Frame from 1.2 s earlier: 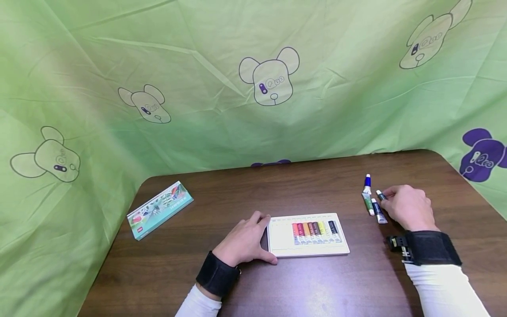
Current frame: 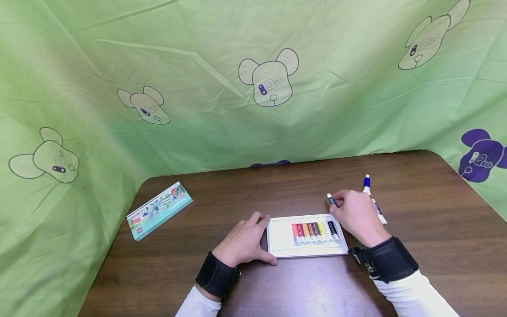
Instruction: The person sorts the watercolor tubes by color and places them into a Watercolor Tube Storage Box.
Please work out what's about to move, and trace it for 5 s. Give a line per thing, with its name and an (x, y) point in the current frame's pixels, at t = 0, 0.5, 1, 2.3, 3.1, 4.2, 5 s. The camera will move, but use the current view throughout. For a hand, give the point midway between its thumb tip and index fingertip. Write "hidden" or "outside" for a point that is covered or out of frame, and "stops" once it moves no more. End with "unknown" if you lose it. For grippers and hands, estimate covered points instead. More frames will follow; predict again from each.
dark teal-green paint tube: (334, 203) (303, 218) (298, 222) (291, 229) stops
right hand: (339, 202) (309, 218) (302, 224) (296, 231) (296, 235) (303, 226) (385, 204)

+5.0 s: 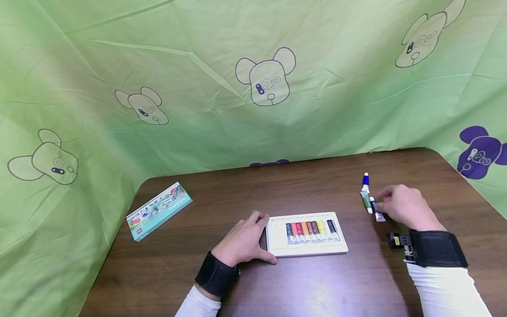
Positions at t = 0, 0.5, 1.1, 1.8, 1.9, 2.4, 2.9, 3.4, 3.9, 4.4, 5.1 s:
light green paint tube: (367, 203) (367, 203) (367, 203) (367, 203) (367, 203) (367, 203) (367, 202) (363, 203) (358, 203) (351, 199) (312, 216)
right hand: (384, 202) (382, 206) (383, 207) (383, 209) (383, 209) (383, 209) (377, 198) (369, 198) (358, 204) (354, 199) (315, 215)

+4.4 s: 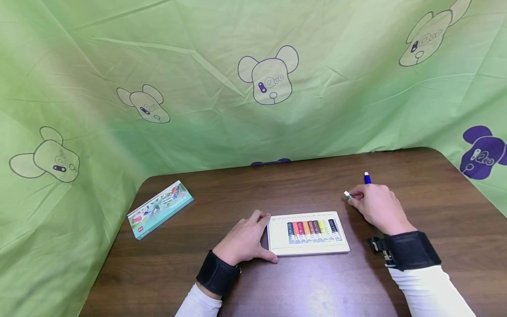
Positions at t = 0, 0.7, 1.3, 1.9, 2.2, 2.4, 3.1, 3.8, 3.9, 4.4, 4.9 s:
light green paint tube: (353, 199) (313, 215) (289, 225) (286, 230) stops
right hand: (356, 199) (317, 214) (293, 224) (290, 228) (289, 231) (290, 231) (291, 230) (333, 203) (346, 198) (393, 211) (392, 209)

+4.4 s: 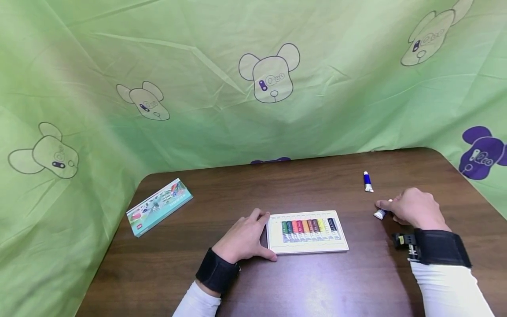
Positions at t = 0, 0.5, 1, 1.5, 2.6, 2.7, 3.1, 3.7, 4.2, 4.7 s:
dark navy paint tube: (383, 210) (386, 210) (387, 209) (386, 207) (367, 204) (362, 203) (344, 204) (312, 214) (288, 227) (282, 229)
right hand: (392, 211) (392, 208) (393, 207) (392, 207) (372, 204) (367, 203) (351, 204) (317, 215) (293, 227) (283, 229)

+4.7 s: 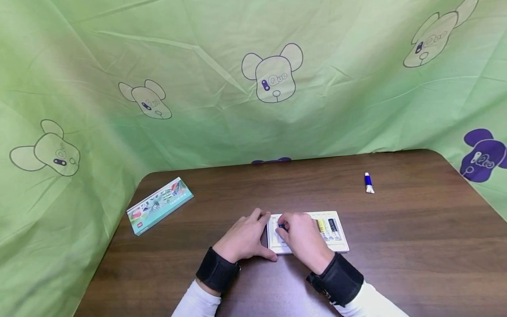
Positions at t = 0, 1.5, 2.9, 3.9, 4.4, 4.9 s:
right hand: (284, 229) (284, 232) (373, 182) (383, 188) (380, 182) (376, 181)

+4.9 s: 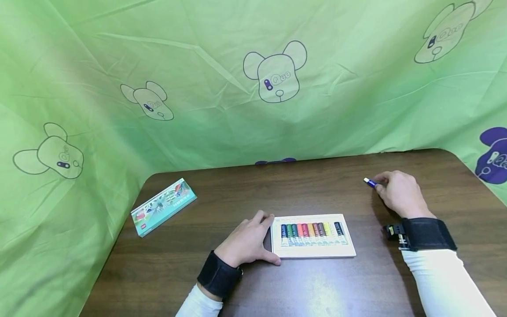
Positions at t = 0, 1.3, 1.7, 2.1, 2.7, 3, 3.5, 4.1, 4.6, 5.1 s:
bright blue paint tube: (373, 185) (374, 189) (374, 189) (361, 188) (317, 210) (298, 220) (282, 232) (280, 235) stops
right hand: (384, 183) (383, 190) (382, 189) (369, 190) (324, 213) (302, 223) (284, 233) stops

